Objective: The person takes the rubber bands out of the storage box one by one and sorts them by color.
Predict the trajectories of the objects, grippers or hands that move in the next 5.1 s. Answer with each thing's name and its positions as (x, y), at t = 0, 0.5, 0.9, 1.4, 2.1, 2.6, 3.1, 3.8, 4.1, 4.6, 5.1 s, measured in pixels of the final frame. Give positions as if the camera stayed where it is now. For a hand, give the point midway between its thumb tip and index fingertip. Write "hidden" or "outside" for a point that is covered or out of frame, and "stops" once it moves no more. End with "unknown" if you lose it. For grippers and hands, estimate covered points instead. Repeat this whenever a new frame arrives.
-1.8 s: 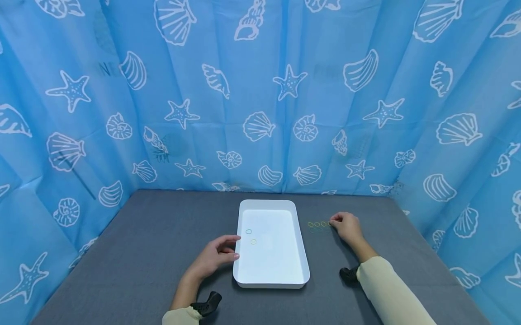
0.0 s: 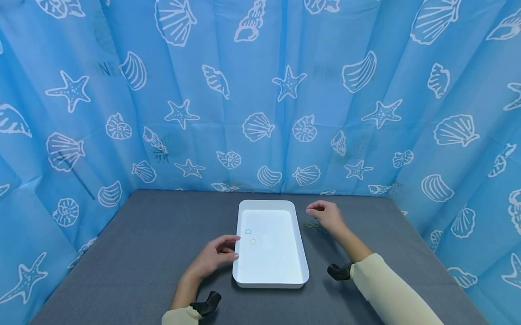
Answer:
yellow rubber band: (252, 241) (252, 241) (252, 241) (252, 241) (252, 241) (253, 242) (253, 243) (253, 243) (254, 242) (263, 228) (284, 216)
right hand: (313, 210) (291, 212) (273, 221) (259, 233) (257, 241) (258, 243) (258, 243) (259, 243) (259, 241) (269, 227) (290, 214)

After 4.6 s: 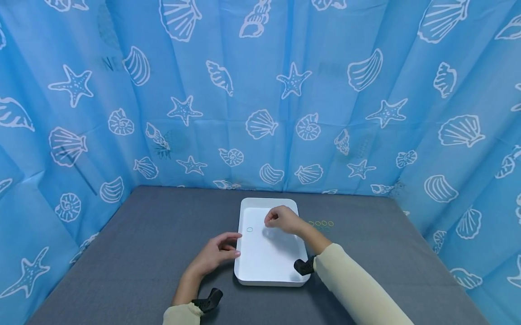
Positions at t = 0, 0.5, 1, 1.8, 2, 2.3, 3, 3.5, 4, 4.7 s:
yellow rubber band: (265, 226) (286, 214) (307, 217) (329, 222) (332, 223) (336, 224) stops
right hand: (271, 225) (292, 212) (315, 215) (335, 221) (338, 222) (342, 223) (343, 223) (341, 220) (323, 208) (293, 205)

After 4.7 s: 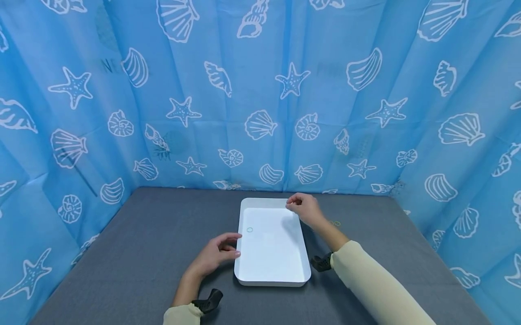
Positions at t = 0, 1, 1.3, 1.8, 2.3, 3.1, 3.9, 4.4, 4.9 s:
blue rubber band: (250, 229) (250, 229) (250, 229) (250, 229) (250, 231) (252, 233) (257, 226) (270, 217) (290, 217)
right hand: (292, 205) (262, 225) (258, 229) (255, 231) (255, 232) (258, 233) (262, 225) (274, 215) (296, 215)

